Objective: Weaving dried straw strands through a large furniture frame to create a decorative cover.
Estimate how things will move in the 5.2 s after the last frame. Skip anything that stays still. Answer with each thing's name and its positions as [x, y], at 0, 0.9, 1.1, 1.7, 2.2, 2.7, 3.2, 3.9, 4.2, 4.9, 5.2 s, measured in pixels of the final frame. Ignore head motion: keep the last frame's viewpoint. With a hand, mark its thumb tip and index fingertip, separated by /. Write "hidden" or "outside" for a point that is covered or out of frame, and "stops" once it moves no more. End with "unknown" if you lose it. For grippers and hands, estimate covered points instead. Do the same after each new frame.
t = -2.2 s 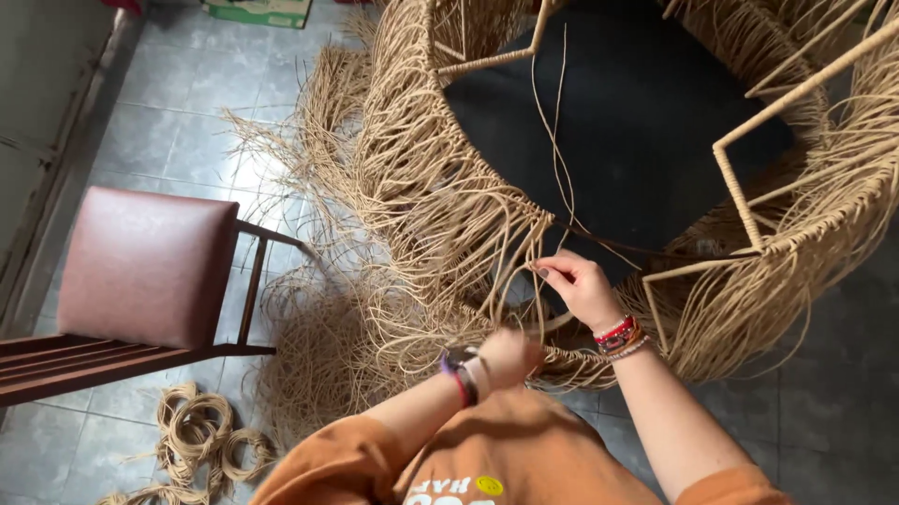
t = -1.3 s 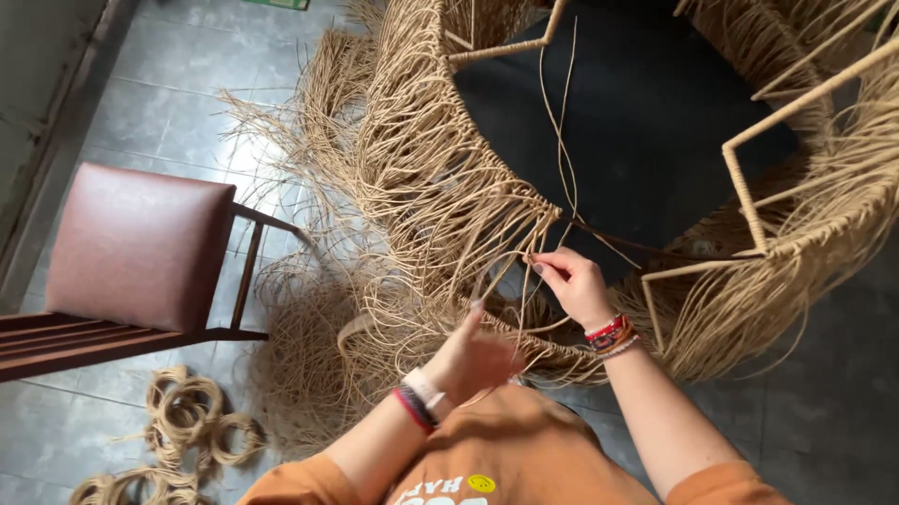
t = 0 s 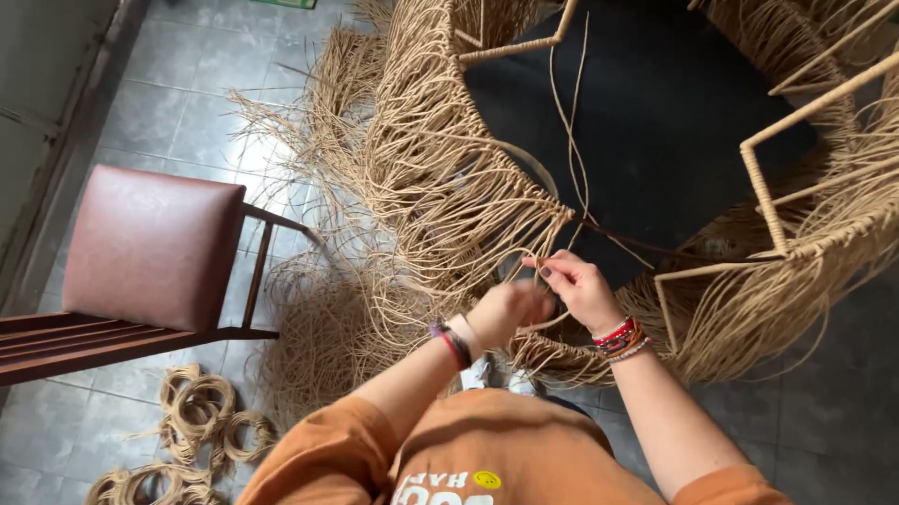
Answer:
bunch of tan straw strands: [539, 261] [532, 255] [525, 258] [552, 236] [549, 237] [554, 179] [528, 255] [515, 224] [519, 251] hidden hidden
left hand: [535, 317]/[535, 317] [529, 324]/[528, 313] [500, 306]/[492, 308] [558, 211]/[553, 206] [543, 250]/[573, 226] [572, 133]/[549, 146] [522, 199]/[531, 196] [447, 231]/[461, 225] [380, 330]/[392, 303] [391, 468]/[387, 460] [382, 447]/[378, 437]
right hand: [541, 270]/[532, 263] [525, 273]/[516, 267] [519, 271]/[511, 272] [552, 267]/[533, 274] [549, 262]/[527, 265] [553, 286]/[539, 288] [517, 308]/[509, 305] [549, 205]/[558, 198] [546, 224]/[556, 201] [414, 461]/[387, 456] [404, 427]/[387, 417]

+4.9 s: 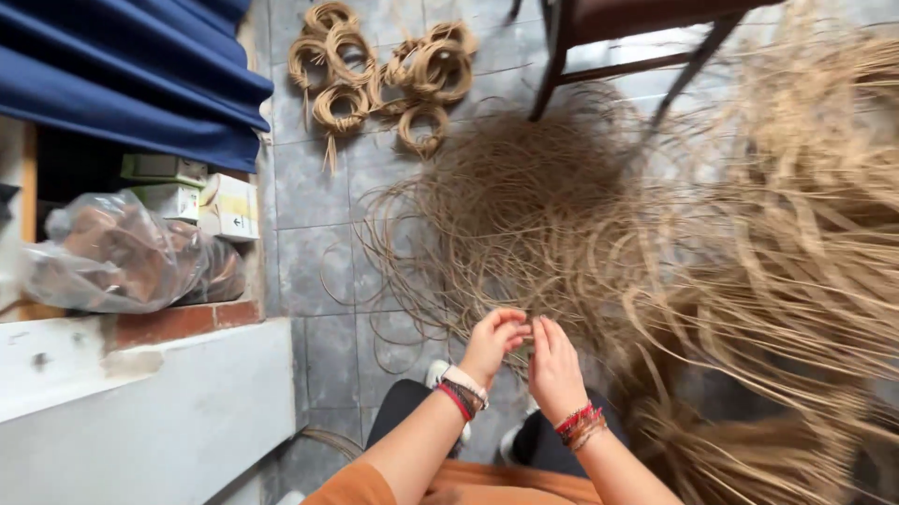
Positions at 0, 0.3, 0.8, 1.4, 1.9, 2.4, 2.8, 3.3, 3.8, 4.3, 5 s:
bunch of tan straw strands: hidden hidden [478, 254] [501, 244] [639, 372] [538, 327] [493, 287] [465, 263] [510, 260] [583, 381] [668, 469]
left hand: [517, 325]/[523, 317] [486, 288]/[490, 279] [453, 288]/[472, 303] [448, 214]/[465, 218] [550, 446]/[566, 452] [531, 359]/[547, 345] [471, 279]/[472, 263] [439, 271]/[442, 261] [479, 309]/[511, 346] [538, 264]/[559, 271] [600, 259]/[642, 281]
right hand: [536, 353]/[535, 319] [500, 301]/[505, 279] [481, 266]/[475, 274] [584, 419]/[601, 451] [720, 335]/[687, 289] [560, 335]/[562, 315] [487, 285]/[488, 266] [477, 266]/[475, 261] [514, 292]/[507, 285] outside/[674, 474] outside

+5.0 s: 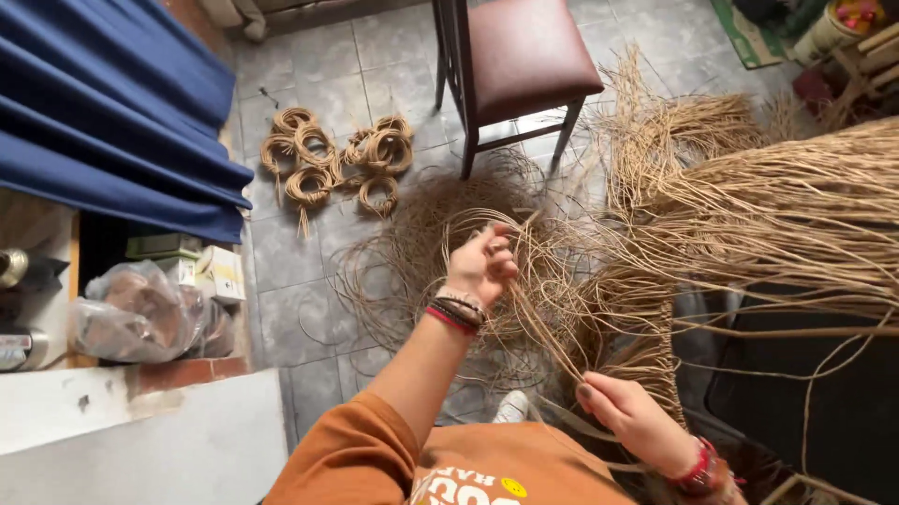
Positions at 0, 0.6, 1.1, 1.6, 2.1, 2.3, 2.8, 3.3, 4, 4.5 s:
bunch of tan straw strands: [534, 316] [514, 299] [527, 284] [551, 300] [553, 318] [549, 333] [537, 317] [556, 364] [645, 478] [732, 479]
left hand: [490, 232]/[508, 237] [525, 303]/[533, 300] [525, 392]/[534, 390] [544, 323]/[555, 338] [559, 308]/[581, 308] [545, 287]/[567, 291] [521, 266]/[545, 269] [576, 421]/[618, 370] [604, 439]/[633, 446] [687, 459]/[751, 442]
right hand: [579, 385]/[590, 409] [534, 330]/[536, 350] [542, 306]/[520, 295] [568, 333]/[548, 309] [559, 341]/[539, 352] [555, 360]/[533, 369] [551, 379]/[532, 374] [577, 395]/[576, 401] outside [733, 498]/[730, 504]

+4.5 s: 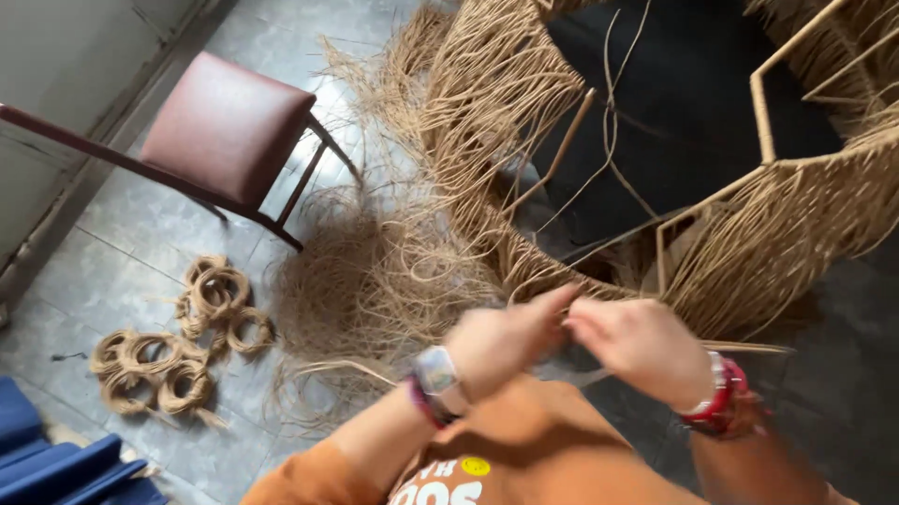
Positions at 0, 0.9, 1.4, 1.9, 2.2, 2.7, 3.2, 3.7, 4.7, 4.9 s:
bunch of tan straw strands: [569, 320] [550, 194] [549, 164] [542, 148] [558, 89] [568, 143] [574, 133] [573, 139] [563, 135] [563, 146]
left hand: [533, 340]/[554, 286] [539, 200]/[562, 146] [537, 158]/[540, 156] [524, 130]/[523, 130] [526, 106]/[544, 100] [554, 176]/[557, 155] [559, 158]/[559, 164] [574, 125]/[571, 126] [547, 163]/[548, 161] [541, 193]/[537, 202]
right hand: [582, 330]/[589, 334] [555, 194]/[561, 201] [567, 166]/[551, 170] [564, 168]/[557, 175] [599, 110]/[584, 108] [590, 106]/[590, 117] [571, 124]/[597, 90] [566, 161]/[570, 156] [556, 141]/[558, 141] [562, 136]/[562, 137]

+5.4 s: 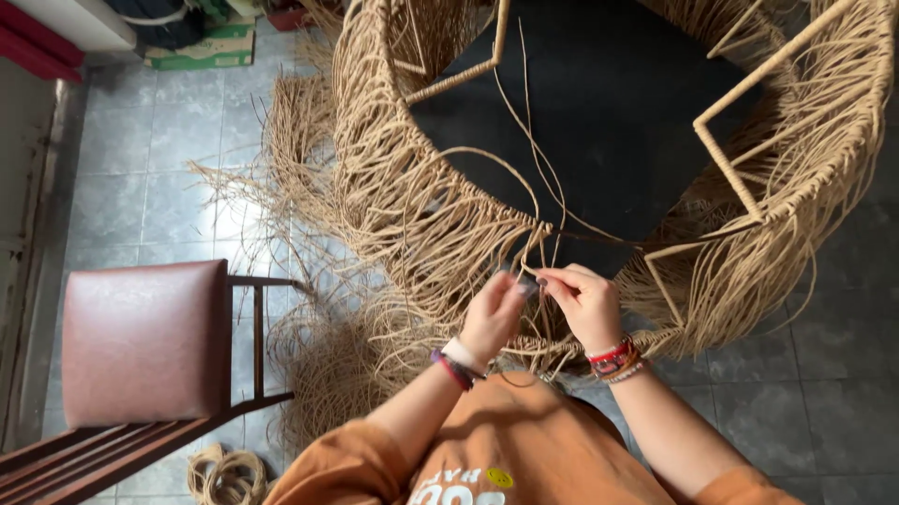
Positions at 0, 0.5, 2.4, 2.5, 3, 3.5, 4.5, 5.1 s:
bunch of tan straw strands: [531, 264] [536, 263] [530, 252] [528, 267] [527, 257] [519, 261] [536, 201] [520, 255]
left hand: [528, 290]/[532, 300] [525, 309]/[530, 325] [518, 301]/[539, 318] [515, 346]/[513, 352] [503, 332]/[498, 336] [511, 334]/[505, 314] [455, 110]/[477, 142] [498, 303]/[493, 321]
right hand: [543, 273]/[536, 269] [533, 283]/[521, 266] [535, 281]/[522, 270] [536, 281]/[521, 270] [534, 280]/[524, 269] [527, 283]/[513, 275] [550, 310]/[539, 319] [524, 284]/[521, 270]

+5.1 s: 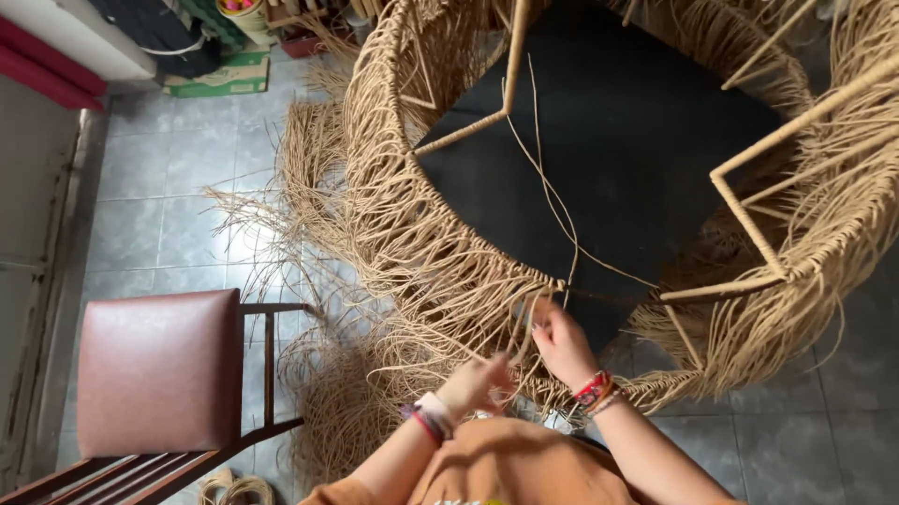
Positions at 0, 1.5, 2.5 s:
bunch of tan straw strands: [534, 316] [478, 276] [478, 276]
left hand: [511, 355]/[506, 372] [425, 208]/[409, 173] [378, 179]/[377, 154]
right hand: [538, 331]/[534, 315] [512, 279]/[509, 250] [522, 337]/[551, 305]

